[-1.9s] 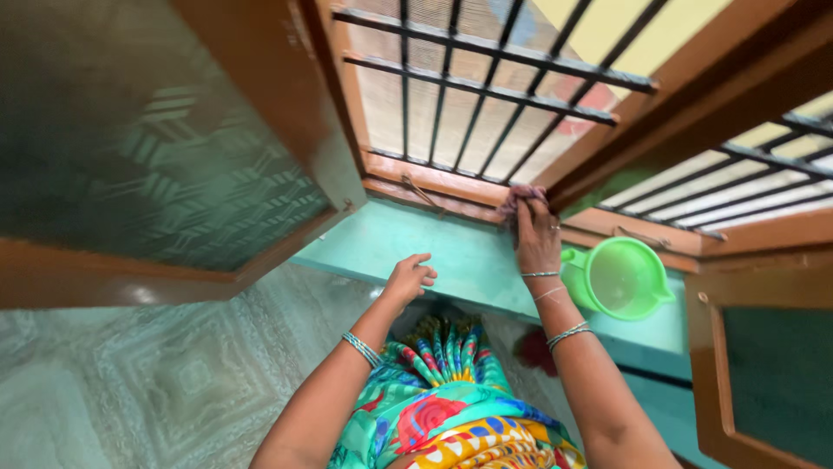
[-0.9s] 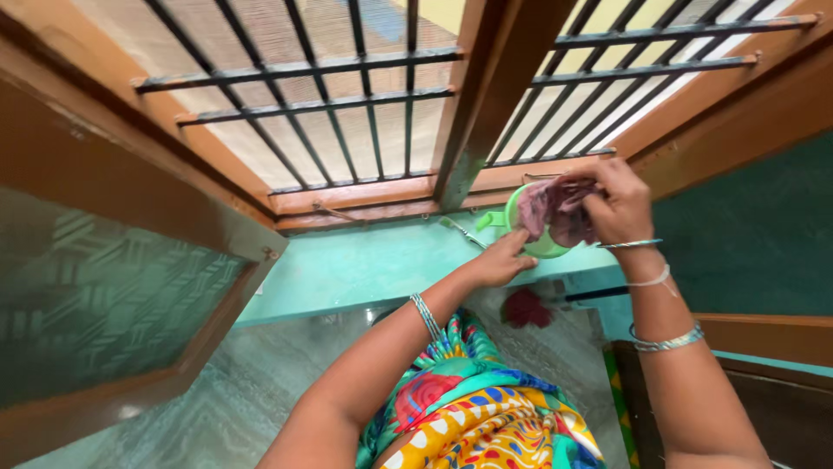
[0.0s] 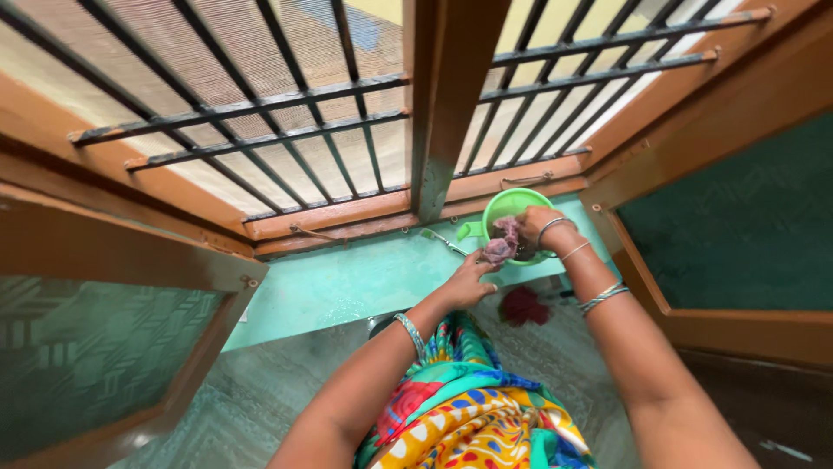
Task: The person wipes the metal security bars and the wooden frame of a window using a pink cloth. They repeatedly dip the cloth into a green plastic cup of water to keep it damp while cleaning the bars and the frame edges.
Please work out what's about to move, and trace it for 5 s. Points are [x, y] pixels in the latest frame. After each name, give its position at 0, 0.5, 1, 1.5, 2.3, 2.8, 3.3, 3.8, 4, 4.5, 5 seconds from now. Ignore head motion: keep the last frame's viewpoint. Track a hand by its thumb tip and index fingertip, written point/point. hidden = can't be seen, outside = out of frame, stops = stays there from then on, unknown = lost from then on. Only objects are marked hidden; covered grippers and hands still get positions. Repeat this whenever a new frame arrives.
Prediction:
pink cloth: [504, 241] [505, 249] [493, 238] [537, 218] [558, 190] [519, 230] [492, 230] [530, 199] [551, 187] [546, 214] [559, 209]
left hand: [496, 288]/[496, 266] [511, 262]/[512, 246] [487, 253]/[487, 234] [494, 242]/[495, 224] [521, 248]/[522, 219] [513, 230]/[512, 222] [486, 240]/[491, 216] [535, 229]/[537, 193] [544, 220]/[546, 210] [530, 206]/[531, 203] [510, 199]/[515, 198]
right hand: [519, 227]/[517, 226] [501, 242]/[498, 231] [496, 239]/[501, 234] [572, 178]/[579, 179] [613, 159]/[620, 161] [539, 238]/[537, 204] [502, 230]/[502, 224] [539, 186]/[546, 179] [583, 162]/[588, 158] [563, 234]/[576, 201] [571, 210]/[579, 179]

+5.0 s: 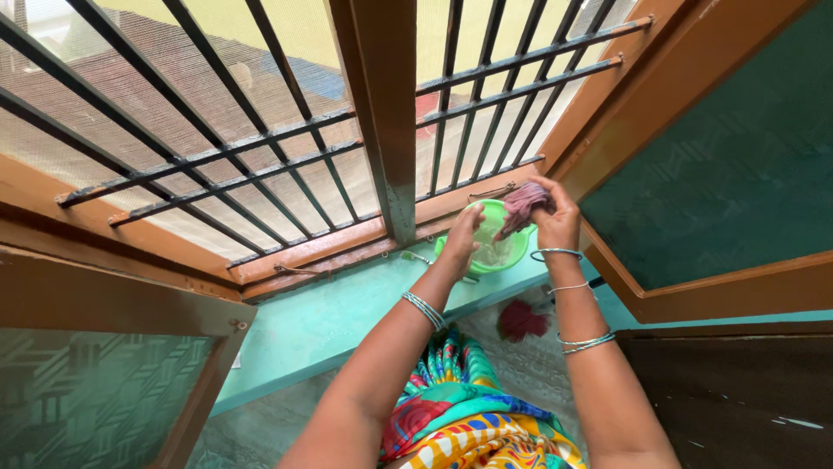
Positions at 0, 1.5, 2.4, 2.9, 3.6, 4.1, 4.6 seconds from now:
pink cloth: [521, 207] [497, 226] [487, 221] [482, 218] [494, 222] [502, 224] [499, 233]
left hand: [478, 207]/[483, 206] [505, 240]/[506, 234] [487, 233]/[484, 232] [487, 221]/[485, 228] [500, 229]/[494, 227] [491, 222]/[486, 222] [485, 238]/[483, 227]
right hand: [532, 205]/[531, 177] [510, 213]/[495, 197] [493, 234]/[495, 231] [493, 249]/[478, 200] [504, 223]/[508, 217] [497, 224]/[497, 217] [491, 242]/[496, 226]

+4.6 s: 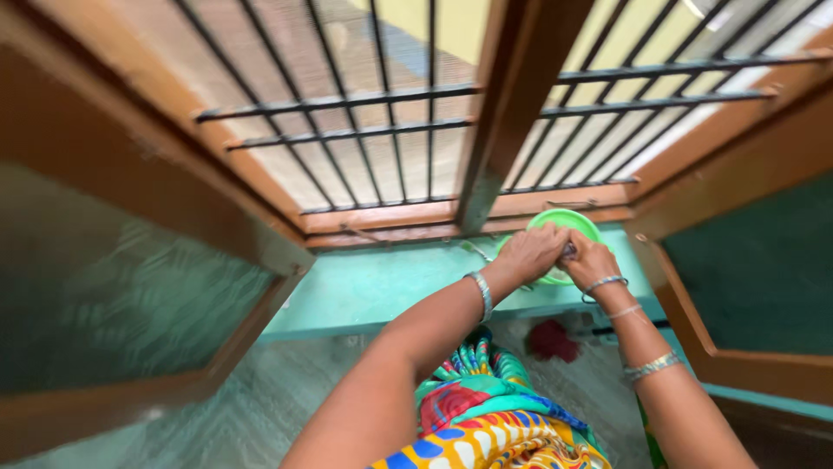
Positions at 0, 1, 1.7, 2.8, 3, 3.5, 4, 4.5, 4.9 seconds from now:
pink cloth: [569, 250] [288, 271] [162, 308] [54, 448] [46, 314] outside hidden hidden hidden
left hand: [554, 250]/[555, 240] [197, 349]/[217, 345] [223, 332]/[213, 307] outside outside [74, 234]/outside unknown
right hand: [556, 257]/[567, 243] [294, 249]/[284, 252] [111, 277]/[122, 272] [55, 407]/outside [52, 245]/[11, 191] outside unknown

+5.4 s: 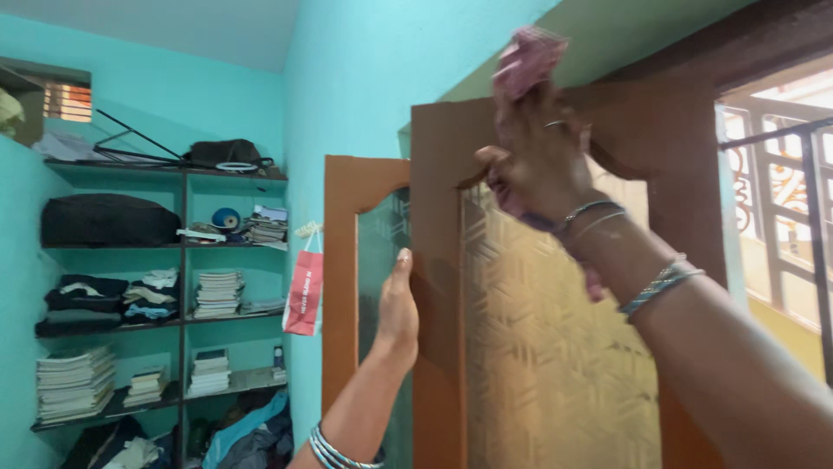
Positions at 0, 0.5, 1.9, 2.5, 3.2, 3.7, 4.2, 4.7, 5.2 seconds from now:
pink cloth: [527, 91] [421, 226] [570, 328] [590, 216] [466, 211] [467, 241] [593, 228] [641, 344] [656, 439]
wooden window shutter with patterned glass: [560, 319] [564, 325] [564, 349] [571, 318] [571, 300] [574, 324] [562, 350] [556, 359] [558, 358]
left hand: [402, 255]/[416, 253] [382, 269]/[423, 263] [512, 284]/[512, 275] [443, 309]/[451, 318] [440, 308]/[451, 320] [439, 316]/[450, 323] stops
right hand: [481, 156]/[503, 81] [419, 284]/[415, 230] [567, 246]/[539, 221] [569, 153]/[549, 111] [430, 175]/[429, 127] [434, 212]/[433, 160] [558, 180]/[567, 120] [629, 320]/[657, 267] [642, 432]/[662, 379]

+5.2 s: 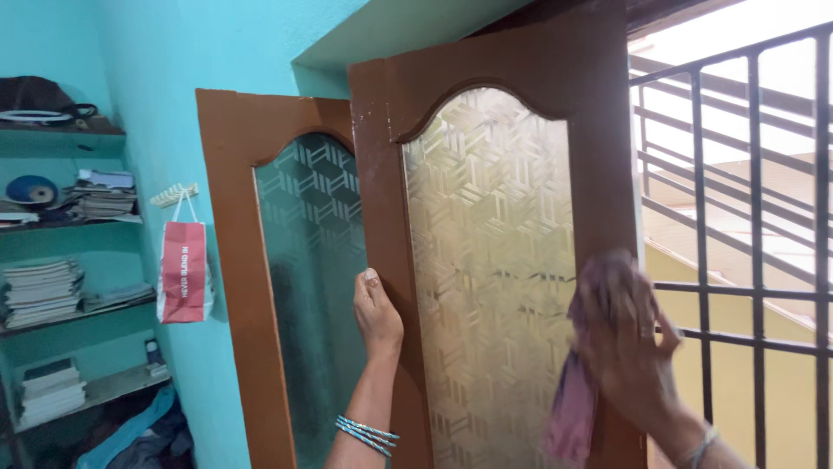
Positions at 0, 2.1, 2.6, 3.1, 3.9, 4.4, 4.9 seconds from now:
pink cloth: [588, 339] [429, 366] outside [437, 462] outside outside outside
wooden window shutter with patterned glass: [492, 287] [507, 400] [522, 433] [517, 457] outside outside outside
left hand: [368, 270]/[381, 278] [365, 448]/[399, 441] outside/[409, 468] outside outside outside outside
right hand: [575, 336]/[591, 288] [418, 308]/[424, 308] outside [450, 450]/[423, 434] outside outside outside

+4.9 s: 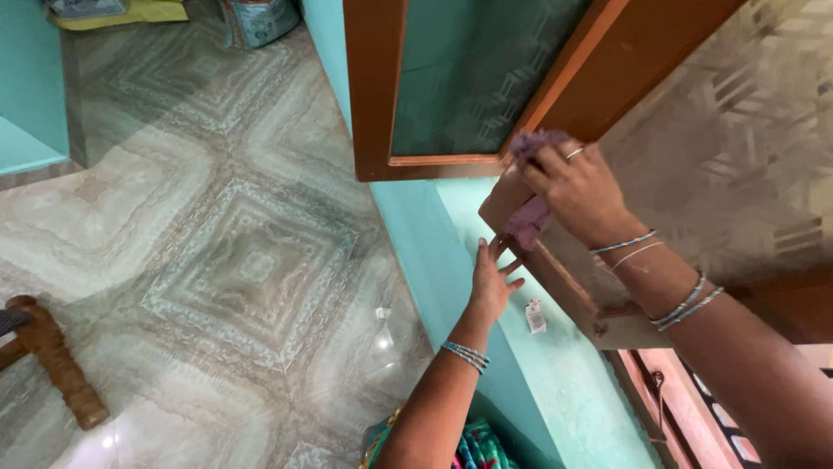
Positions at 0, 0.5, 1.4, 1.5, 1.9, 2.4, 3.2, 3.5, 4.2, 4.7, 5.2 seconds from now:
pink cloth: [531, 182] [543, 160] [532, 193] [531, 167] [524, 178] [493, 242] [505, 204] [518, 254] [585, 64] [469, 213] [494, 248]
wooden window shutter with patterned glass: [709, 163] [702, 183] [708, 168] [715, 167] [722, 172] [705, 195] [700, 171] [701, 182] [693, 182] [668, 188] [660, 184]
left hand: [482, 240]/[501, 235] [501, 243]/[515, 239] [517, 264]/[528, 259] [518, 266]/[529, 261] [506, 276]/[515, 270] [448, 256]/[458, 247] [479, 197]/[485, 191] [501, 168]/[511, 164] [462, 192]/[481, 190] [452, 189]/[479, 196] [452, 190]/[477, 196]
right hand: [545, 182]/[529, 160] [539, 178]/[554, 117] [535, 205]/[528, 191] [539, 177]/[537, 156] [535, 155]/[538, 146] [505, 234]/[507, 222] [518, 221]/[512, 194] [535, 272]/[529, 250] [600, 119]/[584, 78] [490, 239]/[480, 219] [511, 269]/[486, 247]

